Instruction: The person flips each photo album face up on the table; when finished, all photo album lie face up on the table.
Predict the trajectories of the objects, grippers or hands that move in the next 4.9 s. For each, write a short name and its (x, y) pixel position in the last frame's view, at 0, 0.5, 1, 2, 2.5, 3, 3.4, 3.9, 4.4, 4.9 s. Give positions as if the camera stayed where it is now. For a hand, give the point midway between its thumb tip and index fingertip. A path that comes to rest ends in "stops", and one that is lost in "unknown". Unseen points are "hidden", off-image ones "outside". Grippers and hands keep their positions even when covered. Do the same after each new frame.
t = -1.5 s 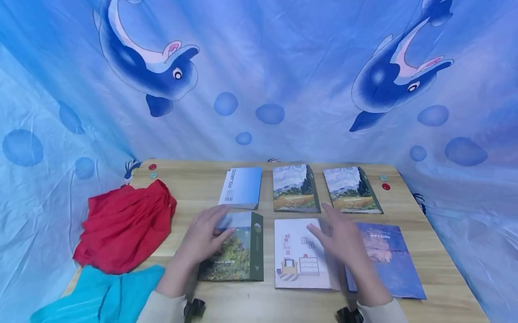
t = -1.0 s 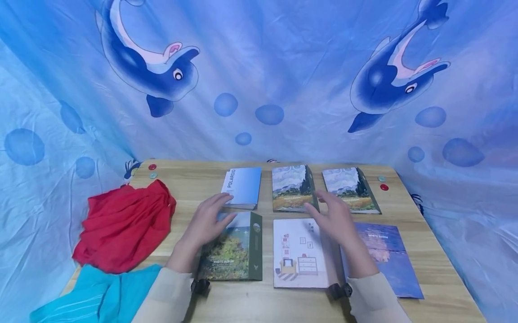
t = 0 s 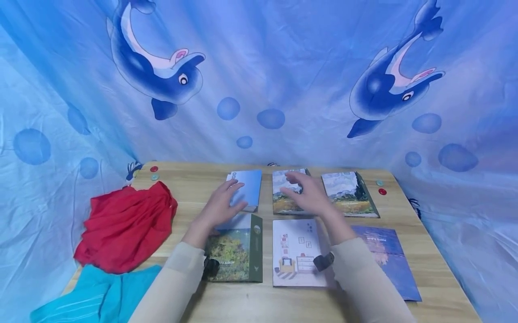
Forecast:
blue Polaroid photo album: (244, 189) (244, 189) (244, 189) (248, 182) (255, 180) (253, 180) (247, 182) (240, 187) stops
left hand: (240, 194) (242, 196) (242, 198) (242, 191) (246, 191) (243, 193) (238, 191) (227, 192) (220, 200) (219, 200)
right hand: (278, 181) (264, 188) (251, 197) (249, 192) (249, 194) (246, 192) (244, 195) (247, 202) stops

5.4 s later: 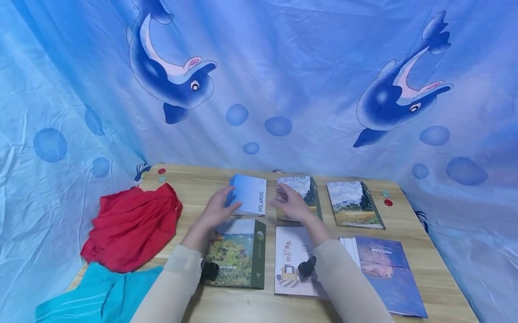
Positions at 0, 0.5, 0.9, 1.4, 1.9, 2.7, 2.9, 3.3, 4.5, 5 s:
wheat field painting photo album: (299, 199) (299, 199) (299, 199) (299, 199) (299, 198) (300, 198) (299, 198) (299, 198) (309, 193) (310, 192)
left hand: (233, 195) (249, 196) (259, 201) (278, 204) (297, 206) (294, 210) (293, 210) (293, 211) (300, 207) (299, 202)
right hand: (269, 192) (293, 186) (306, 191) (315, 203) (314, 208) (315, 210) (315, 209) (315, 208) (315, 200) (319, 190)

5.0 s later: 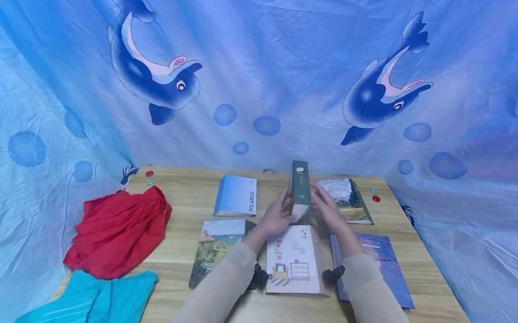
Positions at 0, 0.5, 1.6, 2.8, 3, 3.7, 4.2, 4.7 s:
wheat field painting photo album: (299, 190) (287, 190) (293, 195) (290, 197) stops
left hand: (289, 201) (282, 194) (277, 202) (273, 199) (273, 194) (305, 197) (322, 205) (327, 212)
right hand: (308, 189) (293, 199) (301, 204) (307, 201) (312, 197) (344, 189) (352, 198) (354, 210)

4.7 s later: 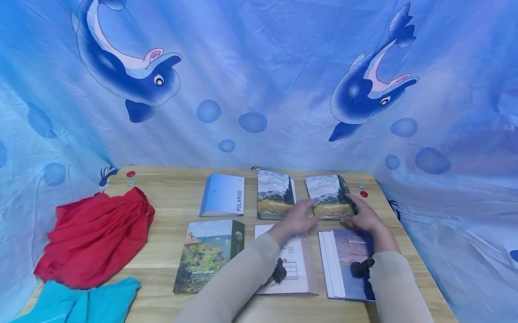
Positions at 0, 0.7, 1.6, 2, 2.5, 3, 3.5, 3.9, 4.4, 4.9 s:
wheat field painting photo album: (331, 196) (331, 196) (330, 196) (332, 194) (331, 191) (330, 184) (323, 184) (317, 186) (317, 188) (326, 193)
left hand: (316, 210) (319, 206) (318, 206) (320, 208) (322, 207) (327, 204) (319, 193) (313, 191) (308, 193) (316, 200)
right hand: (342, 207) (343, 207) (348, 207) (350, 204) (344, 200) (335, 193) (330, 191) (321, 198) (325, 203) (336, 204)

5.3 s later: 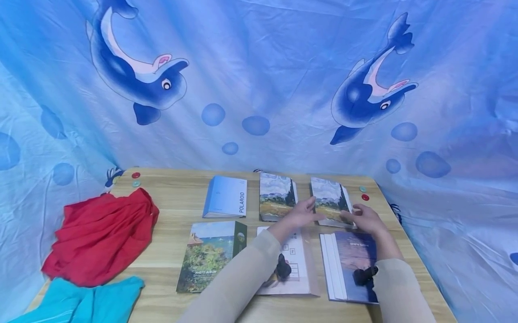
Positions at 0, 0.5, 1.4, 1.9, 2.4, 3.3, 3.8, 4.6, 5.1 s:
green garden painting photo album: (213, 257) (213, 257) (213, 257) (213, 257) (213, 257) (213, 257) (215, 258) (222, 253) (232, 247)
left hand: (317, 206) (308, 199) (255, 205) (234, 225) (225, 245) (219, 271) (218, 274) (215, 268) (224, 262)
right hand: (346, 211) (339, 203) (312, 202) (294, 210) (270, 226) (243, 250) (237, 251) (237, 252) (245, 240)

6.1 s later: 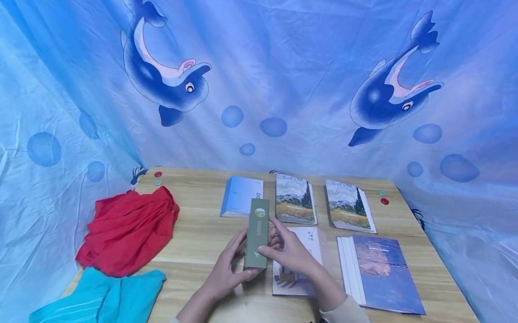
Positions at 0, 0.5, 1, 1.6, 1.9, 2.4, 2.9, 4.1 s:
green garden painting photo album: (257, 237) (250, 236) (241, 236) (233, 240) (231, 242) stops
left hand: (247, 250) (240, 248) (235, 247) (225, 251) (218, 253) (216, 254) (216, 257) (236, 246)
right hand: (259, 232) (253, 231) (245, 233) (241, 248) (242, 251) (245, 257) (247, 261) (291, 236)

